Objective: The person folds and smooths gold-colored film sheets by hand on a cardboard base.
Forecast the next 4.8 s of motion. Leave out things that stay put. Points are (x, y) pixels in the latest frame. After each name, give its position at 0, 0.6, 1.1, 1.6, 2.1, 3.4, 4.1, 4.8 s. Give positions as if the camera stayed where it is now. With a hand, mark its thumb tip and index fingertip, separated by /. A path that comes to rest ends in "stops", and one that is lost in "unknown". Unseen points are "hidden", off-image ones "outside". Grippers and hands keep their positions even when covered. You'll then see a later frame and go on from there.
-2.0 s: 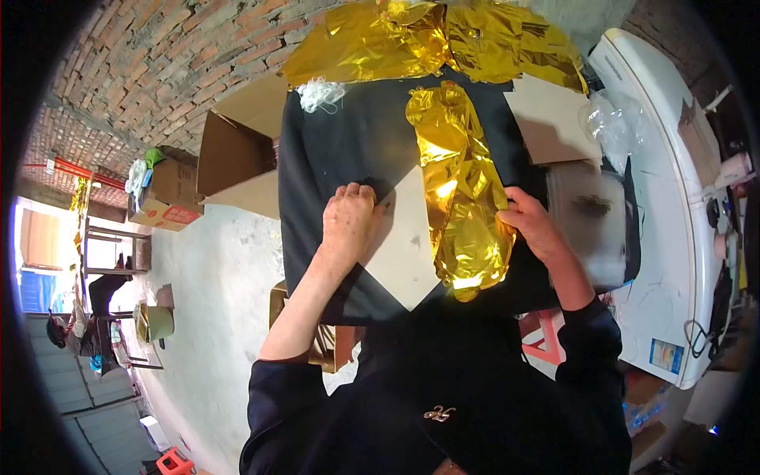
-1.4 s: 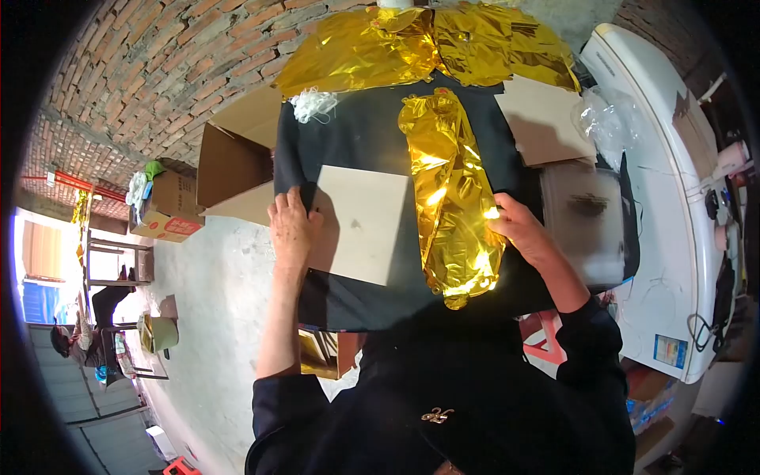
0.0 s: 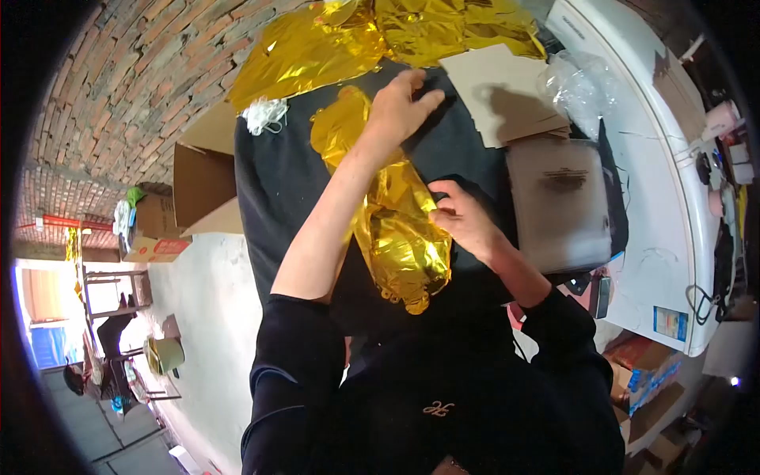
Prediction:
gold foil balloon: (387, 204) (381, 196) (365, 185) (359, 216) (360, 201) (359, 200) (369, 195) (373, 195)
left hand: (438, 93)/(416, 75) (320, 231)/(336, 193) (315, 243)/(318, 226) (346, 280)/(347, 266) (347, 279)/(346, 266) (324, 232)/(323, 207) (357, 221)/(354, 189) (364, 210)/(342, 169)
right hand: (426, 214)/(427, 189) (434, 191)/(422, 173) (426, 148)/(411, 140) (385, 195)/(357, 165) (382, 109)/(385, 89) (387, 189)/(372, 171) (408, 145)/(394, 119) (402, 139)/(394, 111)

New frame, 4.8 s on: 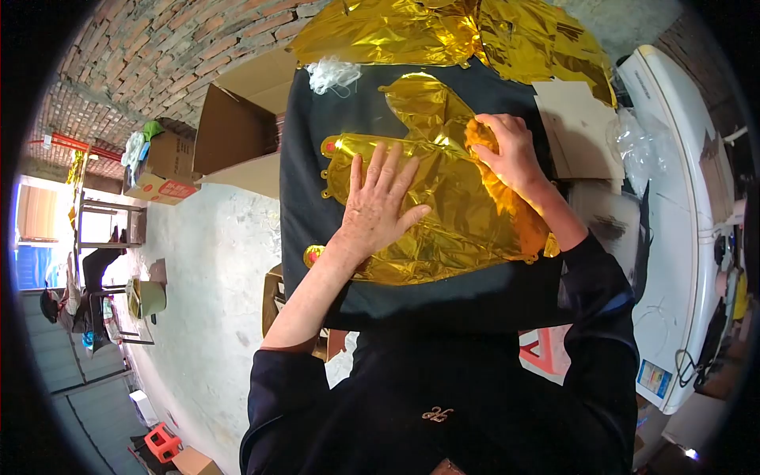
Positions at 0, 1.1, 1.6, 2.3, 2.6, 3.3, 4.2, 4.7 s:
gold foil balloon: (437, 194) (421, 196) (430, 193) (438, 195) (442, 196) stops
left hand: (426, 207)/(414, 158) (371, 153)/(373, 121) (391, 187)/(393, 152) (430, 198)/(428, 151) (431, 199)/(432, 151) (445, 210)/(454, 172) (447, 211)/(454, 171) unknown
right hand: (477, 145)/(479, 115) (488, 135)/(483, 118) (484, 136)/(482, 125) (474, 170)/(469, 162) (469, 202)/(461, 187) (486, 191)/(485, 184) (451, 115)/(455, 109) (449, 115)/(457, 108)

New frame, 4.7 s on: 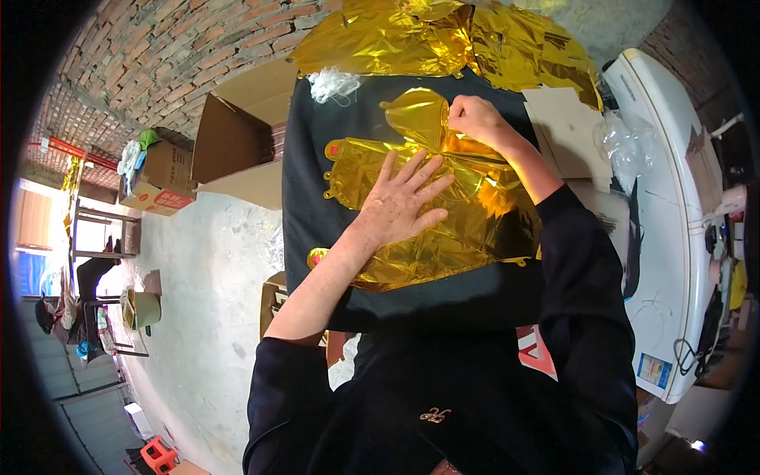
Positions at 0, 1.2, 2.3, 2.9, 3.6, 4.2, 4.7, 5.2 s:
gold foil balloon: (442, 197) (440, 207) (435, 208) (436, 208) (432, 210) (435, 214) stops
right hand: (445, 123)/(451, 116) (481, 146)/(479, 143) (463, 183)/(448, 166) (467, 189)/(444, 176) (465, 192)/(442, 177) (464, 194)/(449, 186) (427, 194)/(428, 162) (447, 205)/(465, 155)

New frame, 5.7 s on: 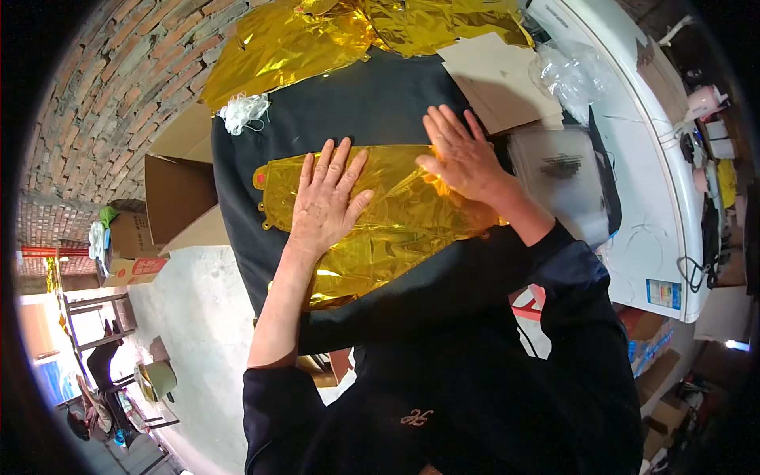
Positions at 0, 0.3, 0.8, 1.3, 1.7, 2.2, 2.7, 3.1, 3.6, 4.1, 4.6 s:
left hand: (369, 190)/(361, 150) (368, 189)/(358, 147) (368, 192)/(362, 153) (369, 189)/(363, 152) (371, 193)/(368, 156) (375, 199)/(378, 164) (378, 201)/(379, 168) (379, 202)/(379, 164) (380, 202)/(379, 166) (380, 202)/(365, 154) (375, 199)/(348, 143)
right hand: (421, 161)/(428, 117) (469, 154)/(457, 131) (453, 146)/(453, 141) (450, 146)/(450, 140) (453, 144)/(456, 141) (462, 148)/(454, 139) (390, 218)/(384, 167) (422, 193)/(427, 141) (440, 183)/(452, 131) (382, 182)/(366, 160) (384, 192)/(364, 181)

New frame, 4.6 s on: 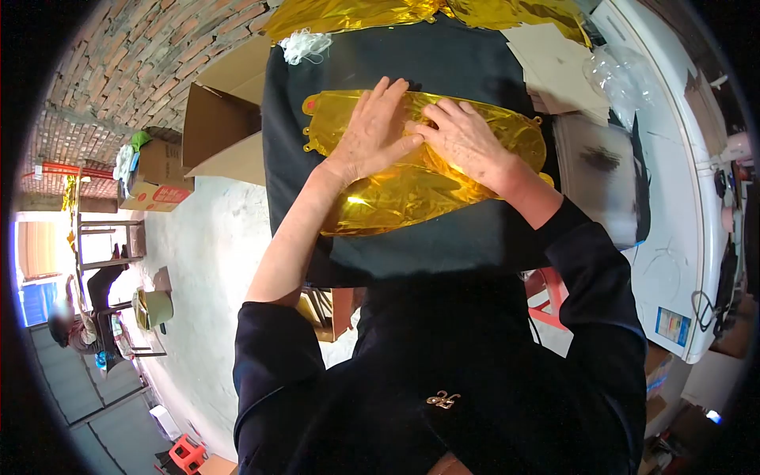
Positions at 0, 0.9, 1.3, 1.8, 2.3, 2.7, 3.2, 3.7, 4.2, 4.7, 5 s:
gold foil balloon: (422, 152) (415, 151) (418, 140) (431, 136) (424, 135) (422, 134) (424, 135) (424, 136) (433, 131) stops
left hand: (421, 139)/(405, 83) (339, 227)/(346, 209) (345, 148)/(346, 134) (379, 98)/(366, 90) (383, 95)/(374, 84) (380, 93)/(383, 70) (421, 180)/(423, 127) (424, 186)/(426, 135) (421, 186)/(426, 140) (421, 178)/(422, 129) (422, 180)/(422, 131)
right hand: (429, 140)/(412, 125) (432, 136)/(409, 124) (433, 128)/(413, 126) (431, 112)/(415, 110) (412, 116)/(425, 110) (411, 116)/(423, 113) (409, 113)/(418, 109) (409, 115)/(418, 110) (420, 173)/(419, 159) (483, 186)/(493, 153) (483, 189)/(491, 168)

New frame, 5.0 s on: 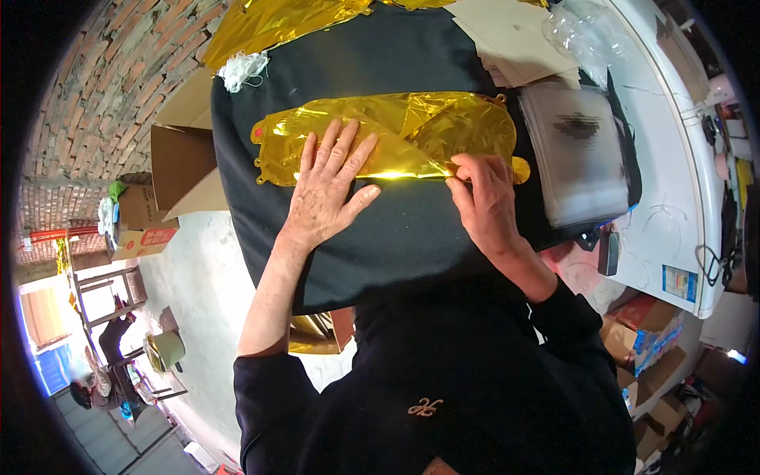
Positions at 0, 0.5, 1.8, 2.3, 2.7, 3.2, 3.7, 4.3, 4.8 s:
gold foil balloon: (386, 137) (387, 140) (399, 136) (402, 134) (394, 135) (391, 136) (386, 138) (363, 142) (384, 156)
left hand: (381, 188)/(373, 136) (373, 175)/(377, 138) (368, 173)/(368, 132) (372, 174)/(368, 131) (373, 178)/(371, 135) stops
right hand: (450, 184)/(454, 161) (454, 177)/(455, 166) (513, 166)/(520, 141) (514, 161)/(515, 139) (513, 140)/(513, 122) (450, 151)/(432, 132) (454, 144)/(435, 126) (419, 107)/(409, 88) (415, 126)/(431, 119)

